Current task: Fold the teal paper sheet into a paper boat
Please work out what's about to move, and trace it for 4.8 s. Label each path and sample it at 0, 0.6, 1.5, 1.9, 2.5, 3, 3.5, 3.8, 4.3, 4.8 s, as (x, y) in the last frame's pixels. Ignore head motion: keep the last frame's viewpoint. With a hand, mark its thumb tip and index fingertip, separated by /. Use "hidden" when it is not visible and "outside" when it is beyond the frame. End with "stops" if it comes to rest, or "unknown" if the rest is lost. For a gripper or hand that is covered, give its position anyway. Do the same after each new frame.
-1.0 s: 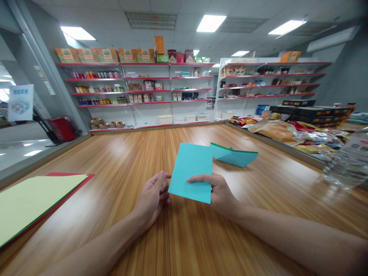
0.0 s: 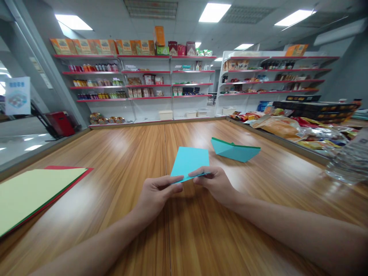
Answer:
teal paper sheet: (190, 164) (192, 162) (189, 168) (185, 176) (184, 168) (182, 171) (185, 173) (187, 170) (189, 170) (190, 165)
left hand: (182, 184)/(183, 178) (172, 181)/(176, 178) (173, 193)/(172, 191) (176, 181)/(179, 181) (186, 193)/(180, 195) (182, 187)/(180, 179) (181, 189)/(175, 193) (179, 183)/(181, 178) (171, 174)/(174, 163) (172, 175)/(165, 178)
right hand: (191, 179)/(190, 177) (193, 177)/(193, 175) (194, 184)/(192, 182) (191, 197)/(190, 192) (186, 192)/(186, 184) (190, 186)/(184, 183) (191, 185)/(193, 187) (191, 180)/(192, 183) (192, 173)/(195, 181) (192, 174)/(194, 178)

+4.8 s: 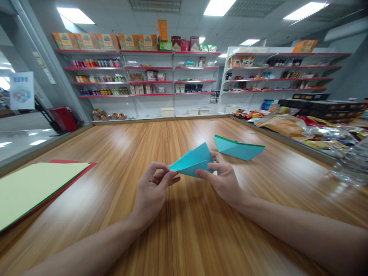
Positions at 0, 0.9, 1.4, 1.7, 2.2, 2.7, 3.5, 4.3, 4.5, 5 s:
teal paper sheet: (194, 162) (194, 163) (195, 165) (195, 166) (193, 169) (194, 169) (194, 170) (194, 170) (192, 172) (192, 172)
left hand: (175, 171)/(169, 173) (178, 176)/(168, 183) (179, 175)/(174, 167) (179, 178)/(180, 167) (180, 180)/(181, 169) (182, 181)/(182, 169) (182, 182)/(184, 171) (185, 182)/(186, 176) (185, 182)/(190, 187) (183, 181)/(194, 179)

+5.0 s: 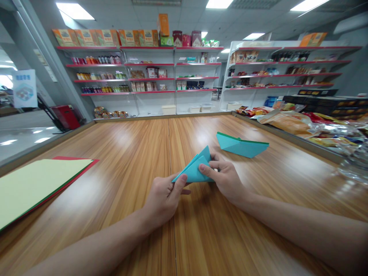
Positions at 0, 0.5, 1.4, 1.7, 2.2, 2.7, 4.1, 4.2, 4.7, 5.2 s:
teal paper sheet: (195, 169) (196, 169) (197, 168) (197, 168) (195, 176) (190, 182) (193, 178) (193, 178) (195, 179) (197, 175)
left hand: (187, 177)/(197, 176) (184, 177)/(197, 175) (180, 176)/(194, 177) (179, 178)/(181, 199) (187, 197)/(184, 209) (191, 192)/(186, 208) (189, 180)/(192, 205) (189, 180)/(192, 205) (191, 181)/(193, 205) (184, 175)/(190, 197)
right hand: (200, 165)/(202, 177) (200, 166)/(207, 180) (201, 165)/(201, 177) (200, 166)/(203, 178) (200, 173)/(208, 188) (196, 176)/(206, 191) (199, 174)/(211, 188) (200, 174)/(212, 188) (200, 173)/(214, 188) (202, 169)/(216, 185)

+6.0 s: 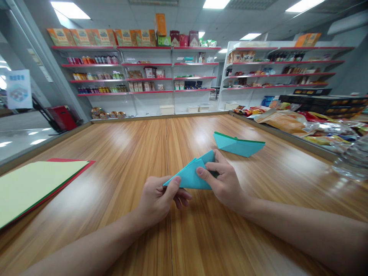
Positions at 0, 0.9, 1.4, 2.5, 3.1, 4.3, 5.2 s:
teal paper sheet: (192, 175) (193, 175) (193, 175) (192, 176) (193, 176) (193, 178) (193, 183)
left hand: (182, 177)/(190, 196) (184, 181)/(192, 196) (183, 179)/(191, 197) (183, 179)/(189, 177) (185, 178)/(188, 172) (186, 182)/(193, 175) (186, 185)/(192, 180)
right hand: (199, 167)/(213, 183) (199, 168)/(214, 184) (199, 168)/(213, 184) (199, 169)/(211, 185) (198, 172)/(209, 186) (200, 171)/(211, 187) (196, 178)/(208, 192)

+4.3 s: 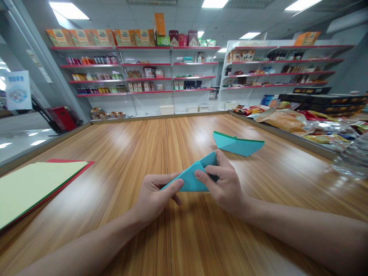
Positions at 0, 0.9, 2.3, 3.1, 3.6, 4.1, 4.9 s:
teal paper sheet: (192, 177) (192, 182) (190, 191) (195, 183) (191, 187) (190, 193) (179, 161)
left hand: (185, 182)/(191, 174) (185, 185)/(191, 179) (182, 181)/(193, 180) (189, 197)/(193, 171) (184, 182)/(195, 178) (189, 188)/(194, 183) (172, 163)/(172, 161)
right hand: (198, 170)/(210, 187) (194, 178)/(207, 192) (194, 178)/(205, 192) (195, 170)/(208, 187) (194, 172)/(206, 188) (192, 176)/(204, 192) unknown

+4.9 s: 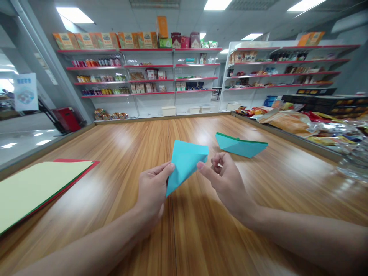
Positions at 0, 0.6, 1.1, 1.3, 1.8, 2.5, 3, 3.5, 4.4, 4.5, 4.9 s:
teal paper sheet: (184, 162) (202, 161) (200, 165) (200, 163) (200, 160) (194, 172) (191, 169) (192, 171) (190, 175) (189, 175) (192, 175)
left hand: (177, 163)/(177, 162) (189, 166)/(187, 180) (191, 168)/(192, 177) (192, 168)/(192, 176) (190, 167)/(192, 168) (192, 175)/(190, 192) (193, 174)/(194, 196) (197, 176)/(195, 198) (192, 177)/(184, 196) (192, 177)/(184, 195) (193, 177)/(190, 197)

